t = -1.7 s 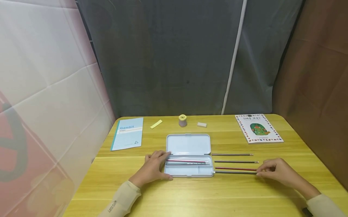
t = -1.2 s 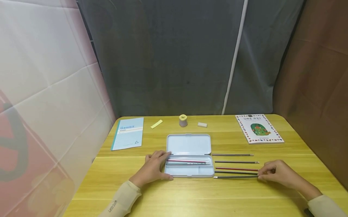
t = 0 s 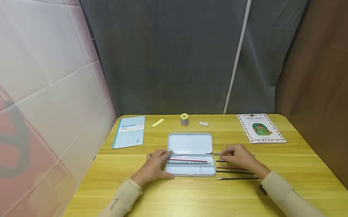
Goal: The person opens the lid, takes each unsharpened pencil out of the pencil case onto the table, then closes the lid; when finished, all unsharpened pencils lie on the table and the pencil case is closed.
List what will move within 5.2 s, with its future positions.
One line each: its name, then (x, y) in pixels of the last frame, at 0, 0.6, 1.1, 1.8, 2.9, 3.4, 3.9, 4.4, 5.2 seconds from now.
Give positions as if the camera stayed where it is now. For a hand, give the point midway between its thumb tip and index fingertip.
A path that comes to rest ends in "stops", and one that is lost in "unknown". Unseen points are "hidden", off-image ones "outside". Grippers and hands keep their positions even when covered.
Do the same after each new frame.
red pencil with white stripe: (190, 160) (190, 160) (190, 161) (190, 159) (213, 161) (229, 172) (236, 178) stops
right hand: (212, 157) (201, 161) (201, 162) (201, 160) (225, 161) (242, 169) (250, 175) (247, 180) (232, 164)

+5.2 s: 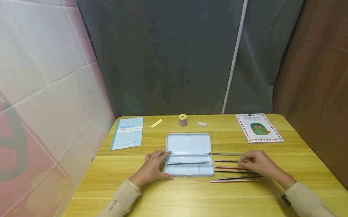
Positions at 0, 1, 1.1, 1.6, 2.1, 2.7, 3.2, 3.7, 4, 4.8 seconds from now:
teal pencil: (188, 163) (188, 163) (188, 163) (189, 163) (189, 163) (188, 159) (197, 157) (221, 164) (229, 174) (233, 186)
right hand: (230, 163) (199, 161) (199, 162) (198, 162) (198, 162) (199, 159) (211, 157) (233, 166) (241, 174) (244, 183)

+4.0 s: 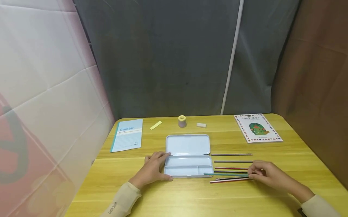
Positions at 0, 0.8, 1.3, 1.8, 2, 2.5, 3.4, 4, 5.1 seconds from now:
teal pencil: (228, 174) (233, 186) stops
red pencil with dark stripe: hidden hidden hidden hidden hidden hidden (186, 162) (186, 161) (225, 141)
right hand: (241, 174) (243, 183) (240, 179) (213, 157) (203, 156) (197, 162) (199, 163) (199, 160) (237, 145)

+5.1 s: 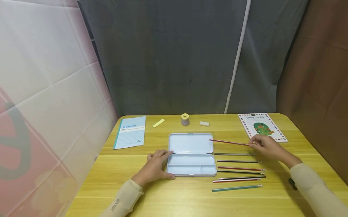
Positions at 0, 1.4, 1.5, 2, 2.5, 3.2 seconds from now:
red pencil with dark stripe: (231, 143) (233, 150) (227, 150) stops
light blue pencil case: (191, 156) (191, 156) (191, 156) (191, 156) (192, 156) (192, 164)
left hand: (167, 163) (167, 163) (167, 163) (167, 163) (163, 157) (167, 163)
right hand: (241, 145) (237, 150) (234, 147) (208, 133) (204, 133) (200, 163)

